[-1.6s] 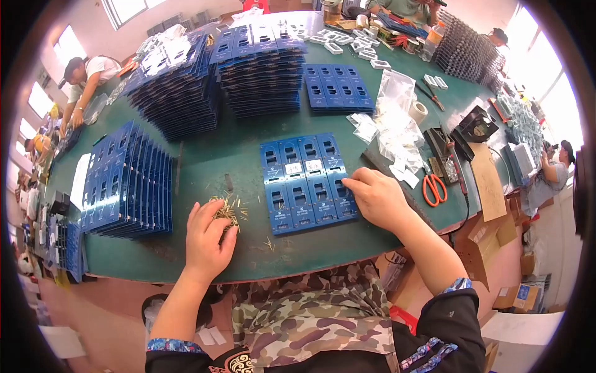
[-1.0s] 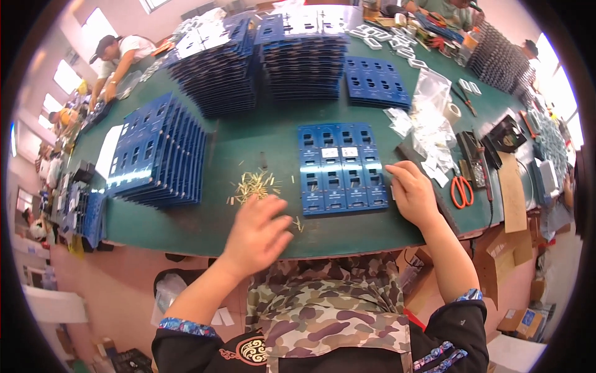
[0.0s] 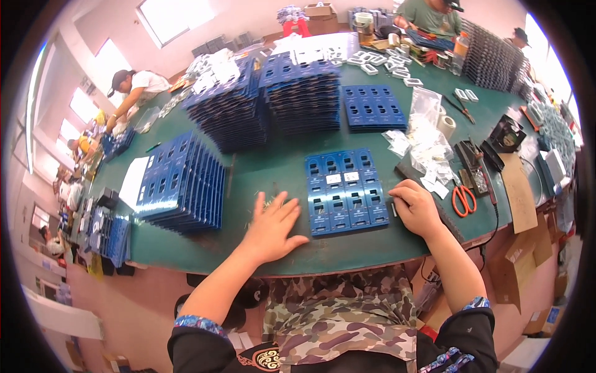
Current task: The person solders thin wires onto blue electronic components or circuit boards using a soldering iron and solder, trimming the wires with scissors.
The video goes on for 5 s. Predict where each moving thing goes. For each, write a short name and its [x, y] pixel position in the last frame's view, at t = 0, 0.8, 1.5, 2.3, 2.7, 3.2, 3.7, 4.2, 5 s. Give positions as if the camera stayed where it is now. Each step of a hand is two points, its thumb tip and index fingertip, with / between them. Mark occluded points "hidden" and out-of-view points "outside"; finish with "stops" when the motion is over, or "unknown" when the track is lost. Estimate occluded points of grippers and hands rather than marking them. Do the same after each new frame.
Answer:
blue circuit board panel with white print: [373, 105] [373, 105] [373, 105] [374, 102] [380, 96] [395, 160] [350, 205] stops
blue circuit board panel with two white labels: [346, 191] [345, 191] [350, 211] [350, 211] [350, 211] [350, 211] hidden hidden hidden
left hand: [304, 241]/[295, 210] [329, 241]/[311, 209] [312, 245]/[306, 232] [305, 241]/[304, 236] [299, 236]/[301, 234] [318, 242]/[313, 220] [325, 236]/[317, 214] [324, 239]/[314, 216] unknown
right hand: [397, 198]/[393, 194] [376, 220]/[384, 204] [392, 110]/[404, 112] [391, 115]/[407, 122] [398, 87]/[402, 94] [441, 185]/[438, 188] [389, 220]/[396, 222] [388, 229]/[402, 231] [362, 234]/[369, 199]

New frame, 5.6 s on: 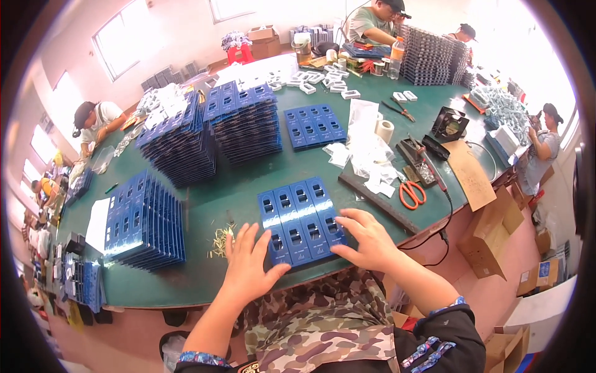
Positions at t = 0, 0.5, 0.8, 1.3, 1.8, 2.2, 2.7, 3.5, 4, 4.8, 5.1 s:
thin solder wire: hidden hidden hidden [227, 307] hidden hidden hidden [217, 366] [260, 357] [353, 318] [328, 317]
left hand: [287, 270]/[268, 234] [269, 306]/[266, 297] [278, 335]/[277, 330] [238, 337]/[239, 337] [275, 296]/[271, 293] [284, 284]/[283, 282] [276, 304]/[278, 304] [182, 370]/[181, 366] outside/[173, 372] [255, 353]/[249, 346] [327, 328]/[322, 320]
right hand: [334, 254]/[337, 222] [360, 278]/[360, 268] [351, 307]/[347, 302] [368, 302]/[364, 299] [360, 296]/[356, 293] [353, 304]/[346, 298] [337, 306]/[331, 299] [271, 353]/[275, 346] [405, 337]/[409, 336] [378, 304]/[380, 301] [337, 316]/[339, 312]

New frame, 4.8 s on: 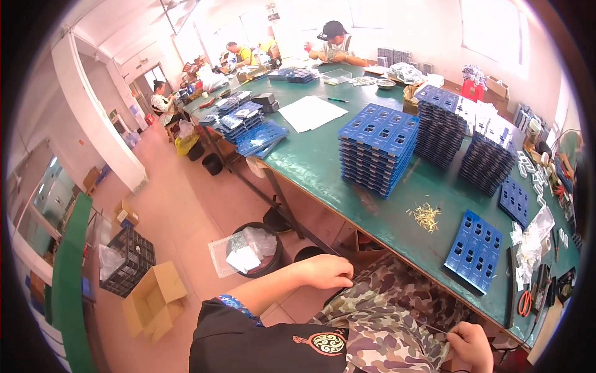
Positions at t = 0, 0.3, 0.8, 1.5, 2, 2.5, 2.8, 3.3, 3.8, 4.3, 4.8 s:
grey soldering iron: [534, 296] [534, 296] [534, 296] [532, 298] [516, 310] [506, 305] [507, 318] [519, 316] [528, 320] [527, 327] [518, 310]
thin solder wire: [432, 327] [420, 314] [426, 311] [441, 309] [491, 311] [475, 312] [466, 313] [449, 313] stops
left hand: [352, 288]/[351, 281] [414, 318]/[413, 312] [417, 311]/[414, 309] [436, 298]/[437, 300] [488, 308]/[488, 312] [502, 312]/[501, 317] [497, 324]/[496, 331] [446, 304]/[447, 305] unknown
right hand: [449, 335]/[449, 337] [424, 318]/[426, 318] [435, 322]/[434, 323] [526, 309]/[533, 309] [507, 323]/[515, 323] [447, 337]/[460, 329] [488, 329]/[510, 320] [515, 319]/[524, 314] [534, 323]/[527, 324] [526, 335]/[526, 334] [510, 325]/[514, 315]

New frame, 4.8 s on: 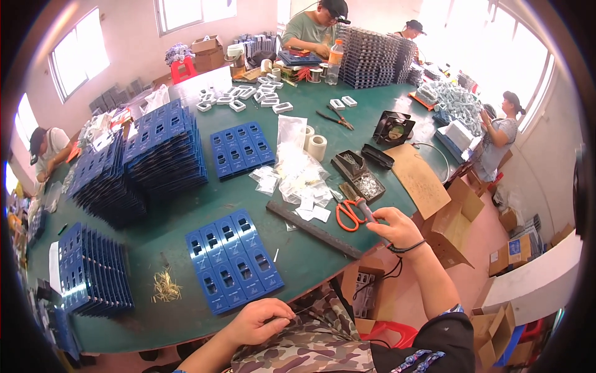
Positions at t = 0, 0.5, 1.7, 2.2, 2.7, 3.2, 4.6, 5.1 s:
grey soldering iron: [369, 216] [400, 250] [351, 247] [329, 247] [319, 252] [316, 249] [311, 258] [312, 258]
thin solder wire: [298, 320] [298, 322] [252, 285] [259, 267] [262, 264] stops
left hand: [286, 323]/[290, 319] [282, 323]/[287, 320] [241, 292]/[244, 284] [247, 281]/[252, 272] [248, 279]/[253, 268] [247, 278]/[254, 266] [248, 279]/[257, 267] [250, 280]/[259, 268]
right hand: [378, 231]/[370, 225] [408, 267]/[415, 248] [366, 257]/[366, 236] [341, 256]/[341, 238] [327, 261]/[330, 248] [320, 258]/[325, 249] [315, 268]/[320, 258] [316, 268]/[321, 259]

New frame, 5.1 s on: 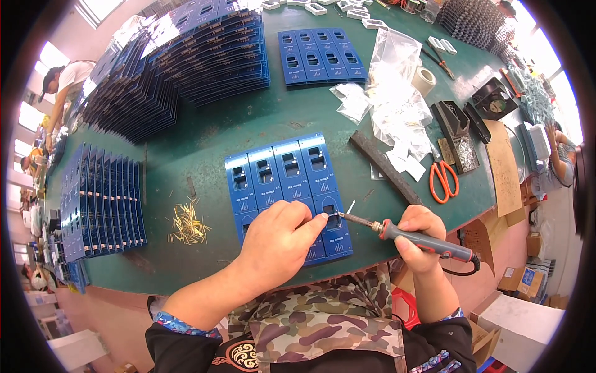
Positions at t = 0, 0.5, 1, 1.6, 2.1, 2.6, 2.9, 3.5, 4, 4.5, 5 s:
grey soldering iron: [408, 237] [407, 236] [407, 238] [406, 239] [411, 247] [410, 247] [410, 248] [410, 249] [373, 259] [397, 233] [387, 235]
thin solder wire: [332, 214] [333, 216] [333, 215] [332, 217] [337, 226] [337, 226] [338, 226] [338, 227] [349, 276] [304, 219] [305, 220]
left hand: [306, 232]/[324, 220] [306, 233]/[324, 221] [306, 232]/[324, 220] [306, 232]/[324, 220] [314, 241]/[328, 230] [315, 240]/[329, 229] [315, 242]/[330, 231] [316, 242]/[331, 230] [336, 283]/[344, 276] [284, 235]/[294, 225] unknown
right hand: [394, 239]/[403, 229] [391, 241]/[402, 229] [393, 241]/[403, 229] [392, 242]/[401, 230] [399, 252]/[407, 240] [395, 251]/[402, 241] [398, 250]/[406, 240] [396, 253]/[404, 242] [353, 271]/[362, 249] [383, 240]/[388, 223] [370, 241]/[378, 229]

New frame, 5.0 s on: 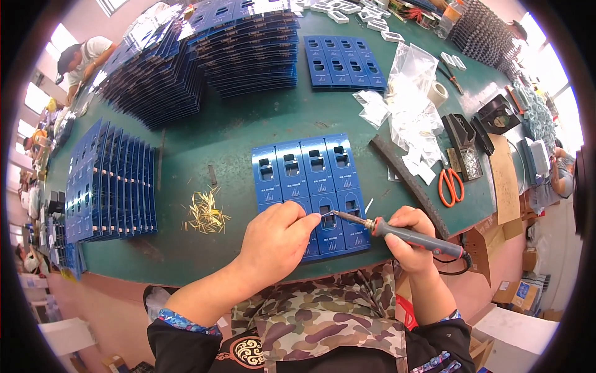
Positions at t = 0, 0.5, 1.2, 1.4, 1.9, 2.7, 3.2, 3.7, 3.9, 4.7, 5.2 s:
grey soldering iron: [400, 233] [401, 235] [401, 238] [403, 236] [399, 240] [403, 245] [404, 246] [404, 247] [413, 240] [389, 233] [383, 233]
thin solder wire: [326, 214] [327, 215] [327, 216] [327, 215] [327, 217] [332, 227] [332, 227] [333, 228] [332, 231] [301, 219] [302, 218]
right hand: [384, 238]/[392, 227] [384, 240]/[393, 228] [384, 242]/[393, 231] [387, 241]/[396, 230] [382, 244]/[392, 232] [388, 250]/[396, 237] [389, 251]/[397, 238] [390, 251]/[398, 239] [400, 247]/[406, 231] [373, 238]/[376, 223] [364, 237]/[367, 225]

